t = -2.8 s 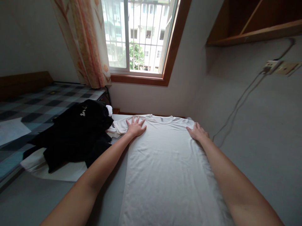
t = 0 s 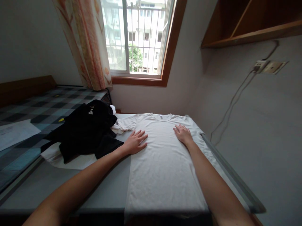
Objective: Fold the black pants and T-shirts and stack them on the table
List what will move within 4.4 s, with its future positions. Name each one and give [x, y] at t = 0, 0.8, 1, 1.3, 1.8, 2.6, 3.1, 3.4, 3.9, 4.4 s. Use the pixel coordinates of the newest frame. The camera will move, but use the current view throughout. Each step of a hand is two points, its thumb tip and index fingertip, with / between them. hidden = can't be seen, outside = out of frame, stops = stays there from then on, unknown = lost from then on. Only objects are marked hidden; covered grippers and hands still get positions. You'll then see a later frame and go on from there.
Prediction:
black T-shirt with white logo: [91, 122] [91, 122] [91, 122] [91, 122] [91, 122] [91, 122] [94, 118] [109, 126] [135, 139] [138, 139]
left hand: [147, 144]/[148, 136] [147, 144]/[149, 136] [147, 144]/[148, 136] [147, 144]/[148, 136] [147, 144]/[149, 136] [143, 135]/[146, 125] [105, 111]/[93, 104] unknown

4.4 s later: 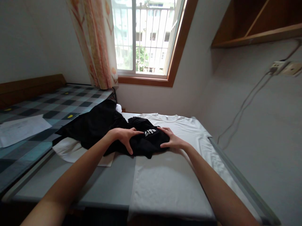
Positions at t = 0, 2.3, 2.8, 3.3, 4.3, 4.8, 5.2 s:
black T-shirt with white logo: [143, 139] hidden hidden [167, 134] [165, 136] [164, 152] [166, 159]
left hand: [130, 153]/[143, 133] [137, 128]/[135, 125] [137, 128]/[139, 122] [154, 143]/[157, 137] [156, 123]/[154, 122] [162, 144]/[173, 138] [170, 160]/[188, 159]

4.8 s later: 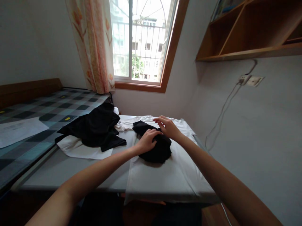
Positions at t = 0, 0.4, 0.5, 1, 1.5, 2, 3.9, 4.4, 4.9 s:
black T-shirt with white logo: [155, 146] [156, 151] [155, 150] [157, 144] [158, 147] [155, 136] [177, 156] [168, 164] [166, 145]
left hand: [154, 140]/[162, 135] [159, 151]/[173, 149] [157, 150]/[169, 146] [144, 137]/[144, 134] [154, 140]/[150, 139] [143, 122]/[144, 120] [147, 120]/[149, 115] [147, 131]/[145, 132] [142, 104]/[145, 104]

